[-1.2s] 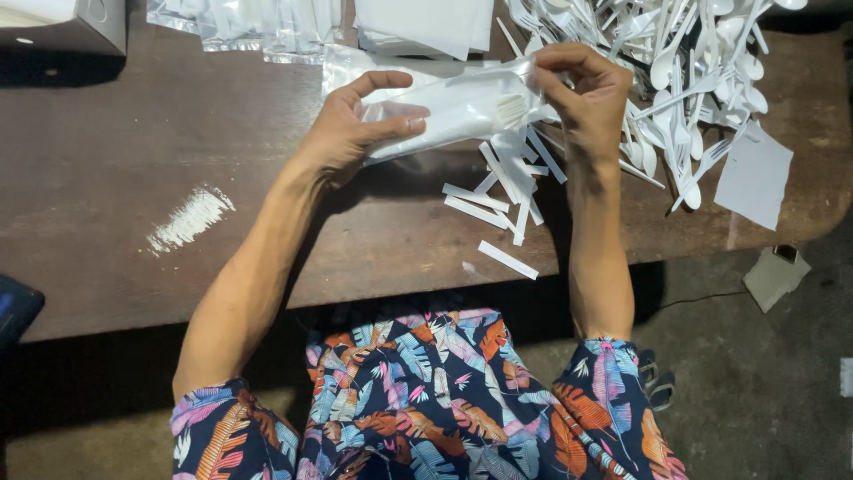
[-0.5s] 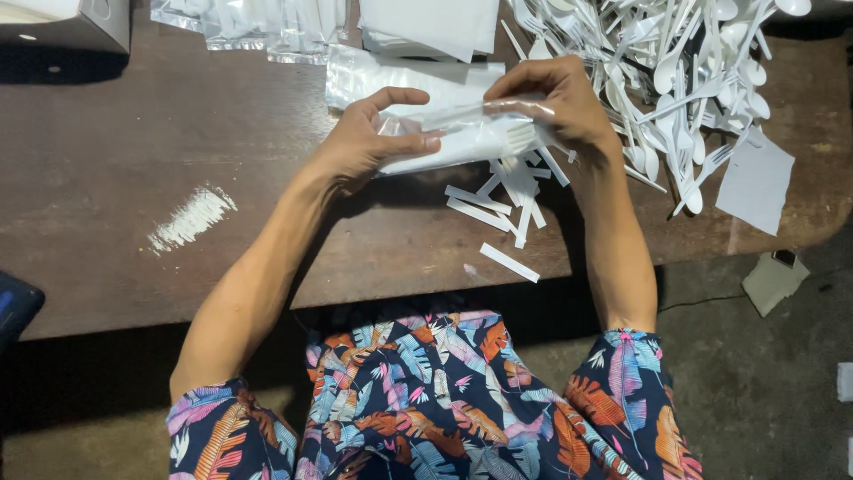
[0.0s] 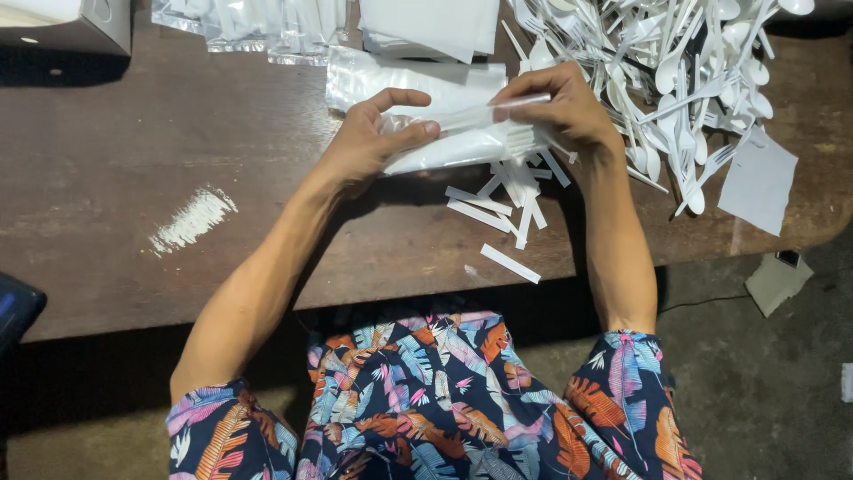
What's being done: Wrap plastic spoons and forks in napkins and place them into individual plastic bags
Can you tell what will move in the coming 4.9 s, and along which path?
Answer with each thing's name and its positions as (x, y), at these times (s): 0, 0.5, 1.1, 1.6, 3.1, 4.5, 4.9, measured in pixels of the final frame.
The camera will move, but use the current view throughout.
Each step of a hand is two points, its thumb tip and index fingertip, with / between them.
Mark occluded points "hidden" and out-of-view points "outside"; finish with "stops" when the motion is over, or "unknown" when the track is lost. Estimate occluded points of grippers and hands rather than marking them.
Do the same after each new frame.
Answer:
clear plastic bag with napkin-wrapped cutlery: (462, 140) (463, 157) (456, 86) (477, 63) (457, 69) (451, 63) (458, 61)
left hand: (436, 134)/(429, 106) (444, 143)/(435, 113) (428, 108)/(407, 72) (444, 139)/(437, 98) (450, 138)/(447, 124) (460, 150)/(459, 128) (452, 145)/(439, 85)
right hand: (498, 123)/(497, 107) (490, 144)/(473, 136) (528, 75)/(500, 52) (472, 82)/(476, 49) (470, 103)/(464, 69) (460, 92)/(464, 49) (463, 84)/(468, 39)

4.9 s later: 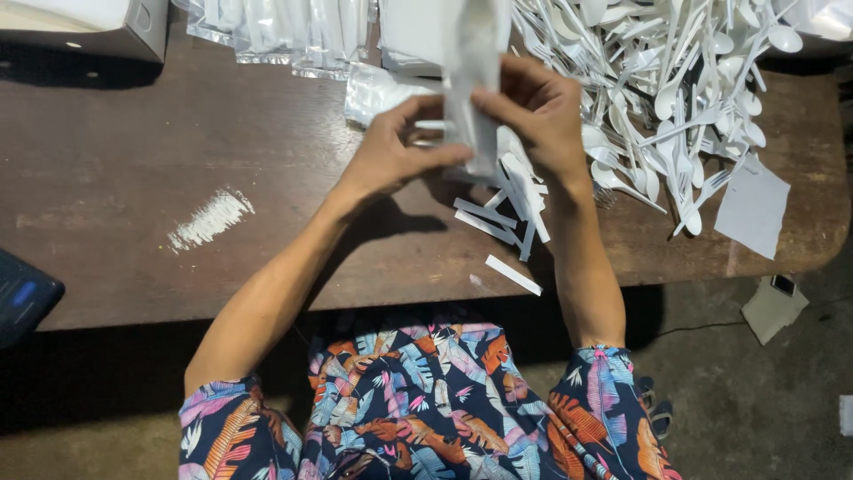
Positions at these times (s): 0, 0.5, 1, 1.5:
clear plastic bag with napkin-wrapped cutlery: (472, 80) (382, 103) (337, 38) outside
left hand: (464, 157)/(452, 101) (364, 49)/(367, 50) (298, 16)/(321, 18) (283, 33)/(261, 17)
right hand: (476, 101)/(482, 61) (420, 164)/(413, 158) (374, 103)/(370, 96) (304, 8)/(310, 34)

